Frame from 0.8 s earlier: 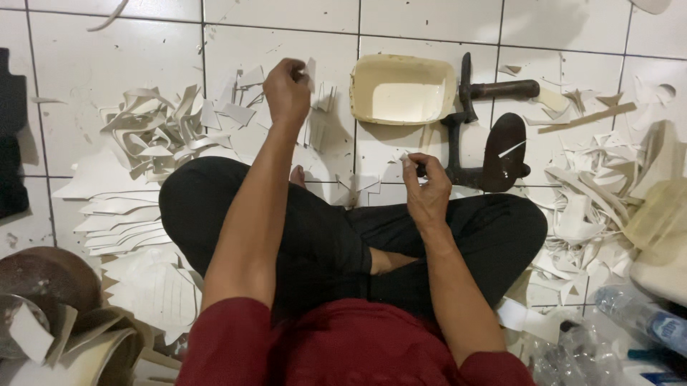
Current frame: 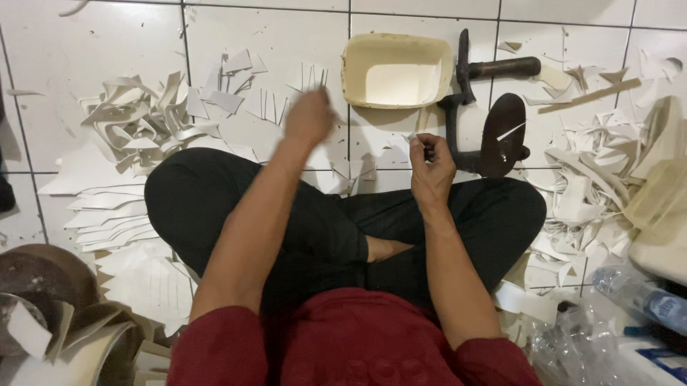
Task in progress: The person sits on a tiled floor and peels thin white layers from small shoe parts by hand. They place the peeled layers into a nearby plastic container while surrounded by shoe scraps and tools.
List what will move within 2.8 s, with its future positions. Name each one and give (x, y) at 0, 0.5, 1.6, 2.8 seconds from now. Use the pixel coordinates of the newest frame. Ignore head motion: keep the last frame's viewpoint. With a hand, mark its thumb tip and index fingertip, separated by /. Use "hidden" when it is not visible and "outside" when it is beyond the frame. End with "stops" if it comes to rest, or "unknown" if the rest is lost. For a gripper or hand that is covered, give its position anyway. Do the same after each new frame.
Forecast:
tiny pale applicator scrap: (413, 139) (411, 133) (407, 74) (387, 136)
left hand: (331, 118)/(327, 108) (365, 169)/(372, 158) (370, 151)/(372, 139) (366, 139)/(373, 122)
right hand: (417, 141)/(419, 138) (414, 132)/(416, 129) (411, 78)/(412, 75) (385, 136)/(387, 131)

